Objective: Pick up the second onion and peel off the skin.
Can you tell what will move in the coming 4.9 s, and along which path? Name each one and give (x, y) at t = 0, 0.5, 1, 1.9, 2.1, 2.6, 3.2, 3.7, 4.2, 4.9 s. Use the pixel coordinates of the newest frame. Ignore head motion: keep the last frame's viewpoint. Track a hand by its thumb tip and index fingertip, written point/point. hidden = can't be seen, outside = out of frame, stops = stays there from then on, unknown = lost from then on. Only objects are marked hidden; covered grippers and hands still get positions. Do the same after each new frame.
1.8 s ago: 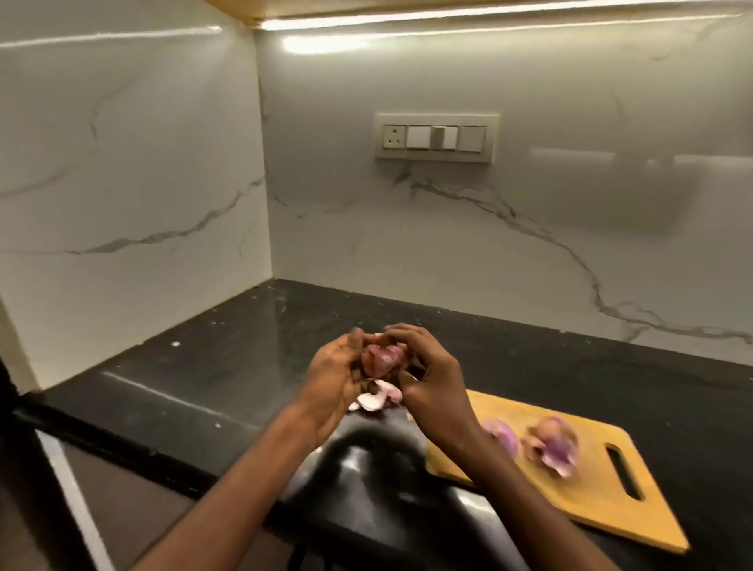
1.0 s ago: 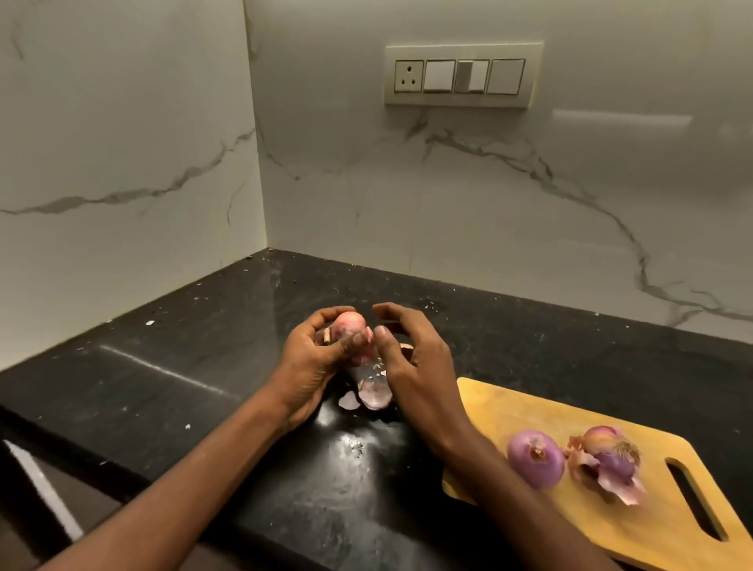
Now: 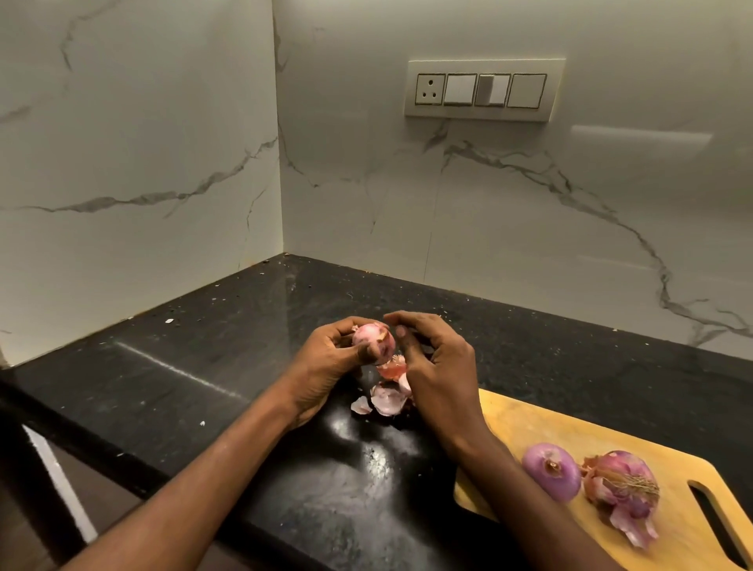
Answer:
left hand: (386, 351)/(386, 332) (389, 366)/(396, 335) (392, 366)/(399, 333) (377, 323)/(396, 342) (377, 315)/(390, 352) (371, 317)/(384, 351) (356, 307)/(376, 328) (362, 324)/(388, 327) (360, 332)/(385, 327) (369, 333)/(383, 323)
right hand: (402, 332)/(392, 318) (403, 345)/(395, 338) (406, 329)/(394, 336) (400, 345)/(390, 338) (398, 351)/(382, 341) (399, 353)/(383, 339) (401, 336)/(385, 329) (399, 340)/(394, 327) (393, 347)/(386, 322) (402, 343)/(398, 329)

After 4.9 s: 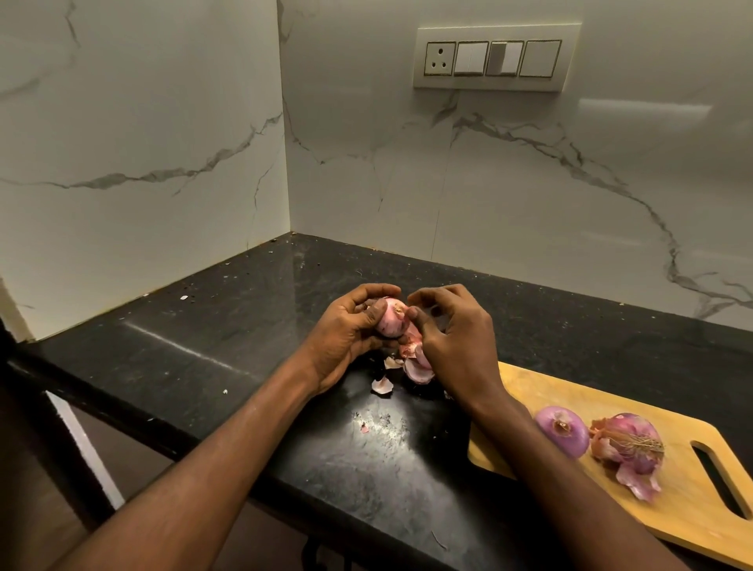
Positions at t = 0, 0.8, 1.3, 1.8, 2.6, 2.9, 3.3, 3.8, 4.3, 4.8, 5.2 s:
small red onion: (391, 317) (381, 328) (382, 329) (383, 325) (385, 324) (388, 330) (385, 324) (390, 328) (391, 326) (390, 324) (389, 331)
left hand: (382, 306)/(396, 296) (378, 301)/(404, 311) (379, 304)/(403, 314) (378, 301)/(401, 311) (376, 302)/(400, 310) (381, 305)/(402, 314) (377, 301)/(399, 311) (390, 302)/(403, 315) (383, 307)/(394, 303) (388, 313)/(402, 304) (387, 311)/(403, 310)
right hand: (415, 314)/(411, 301) (388, 331)/(387, 310) (395, 330)/(395, 329) (395, 325)/(390, 304) (401, 322)/(394, 304) (400, 327)/(392, 310) (394, 321)/(395, 317) (397, 321)/(395, 316) (427, 321)/(408, 312) (404, 321)/(397, 309) (385, 320)/(390, 317)

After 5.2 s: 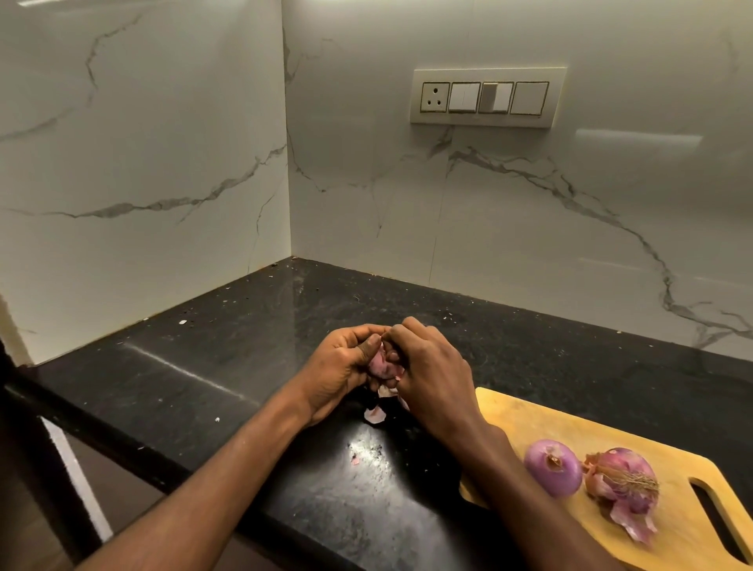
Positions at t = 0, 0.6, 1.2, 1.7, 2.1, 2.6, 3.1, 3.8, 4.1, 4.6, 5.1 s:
small red onion: (382, 359) (372, 344) (387, 352) (384, 350) (384, 350) (386, 347) (379, 355) stops
left hand: (381, 339)/(397, 338) (364, 329)/(384, 330) (382, 339)/(392, 331) (380, 341)/(389, 329) (375, 340)/(387, 329) (378, 334)/(391, 324) (375, 323)/(397, 334) (377, 326)/(396, 340) (376, 327)/(395, 340) (377, 329)/(395, 345) (372, 326)/(391, 340)
right hand: (377, 349)/(383, 345) (392, 356)/(392, 349) (404, 342)/(402, 336) (398, 348)/(399, 353) (405, 345)/(403, 356) (413, 338)/(407, 329) (388, 369)/(380, 338) (384, 367)/(380, 336) (386, 368)/(381, 340) (390, 364)/(382, 351) (391, 361)/(383, 332)

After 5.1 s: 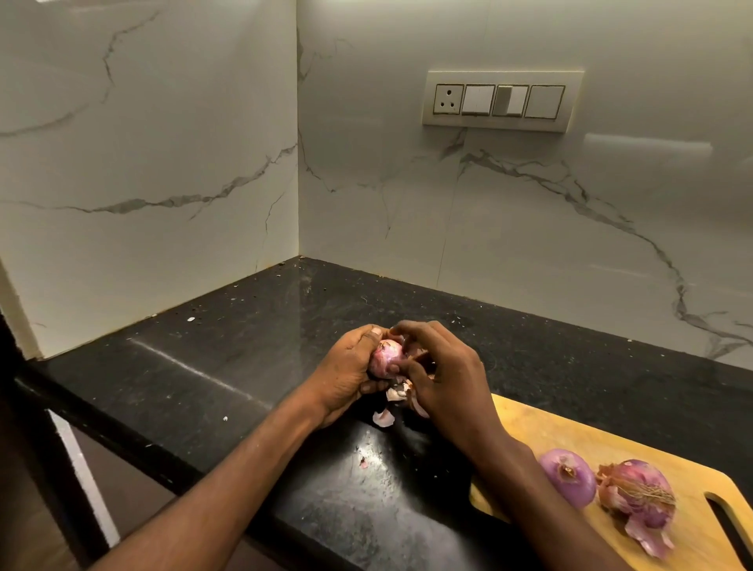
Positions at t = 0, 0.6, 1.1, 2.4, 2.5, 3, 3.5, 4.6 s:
right hand: (401, 364)/(393, 334) (394, 371)/(381, 348) (408, 365)/(398, 360) (398, 361)/(394, 361) (409, 352)/(400, 352) (397, 356)/(399, 339) (393, 361)/(412, 365) (406, 360)/(413, 365)

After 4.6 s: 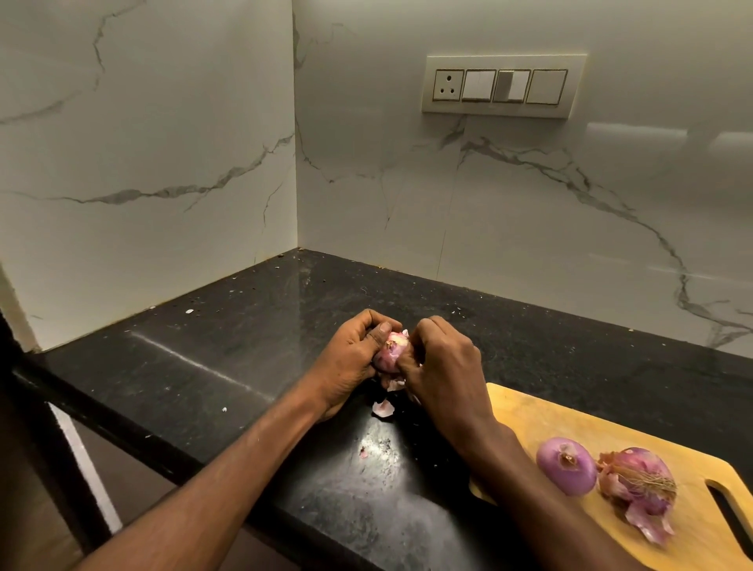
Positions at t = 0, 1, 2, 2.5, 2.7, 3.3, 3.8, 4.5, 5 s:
small red onion: (393, 352) (376, 348) (376, 356) (373, 362) (375, 371) (376, 362) (381, 358) (386, 364) (383, 357)
left hand: (389, 325)/(399, 331) (370, 317)/(387, 332) (376, 322)/(390, 337) (389, 313)/(399, 350) (393, 317)/(405, 353) (386, 312)/(392, 346) (379, 303)/(381, 343) (393, 311)/(391, 348) (377, 305)/(382, 342)
right hand: (406, 350)/(412, 355) (432, 323)/(418, 343) (380, 372)/(374, 337) (382, 371)/(381, 342) (381, 377)/(378, 356) (388, 365)/(382, 345) (383, 365)/(382, 348) (380, 380)/(389, 363) (385, 363)/(379, 341)

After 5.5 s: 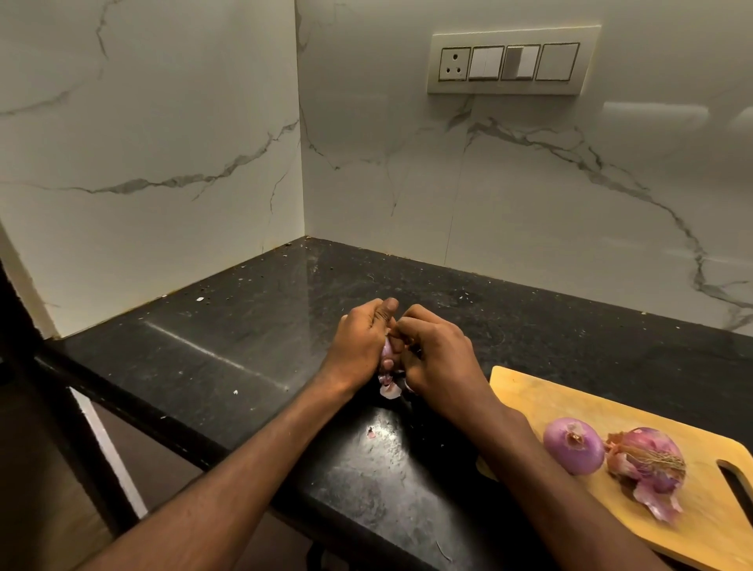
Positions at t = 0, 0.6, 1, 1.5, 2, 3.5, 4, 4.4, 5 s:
small red onion: (388, 348) (387, 343) (388, 348) (383, 343) (375, 338) (364, 338) (386, 327) (390, 330) (393, 331)
left hand: (392, 297)/(392, 331) (380, 290)/(386, 327) (391, 298)/(390, 335) (385, 295)/(397, 322) (377, 291)/(386, 326) (372, 280)/(387, 330) (372, 279)/(394, 304) (385, 285)/(400, 310) (386, 288)/(401, 310)
right hand: (395, 352)/(398, 355) (381, 350)/(384, 330) (384, 355)/(387, 344) (375, 365)/(378, 323) (389, 342)/(389, 339) (360, 352)/(379, 343) (400, 319)/(400, 305) (394, 330)/(405, 331) (407, 325)/(409, 324)

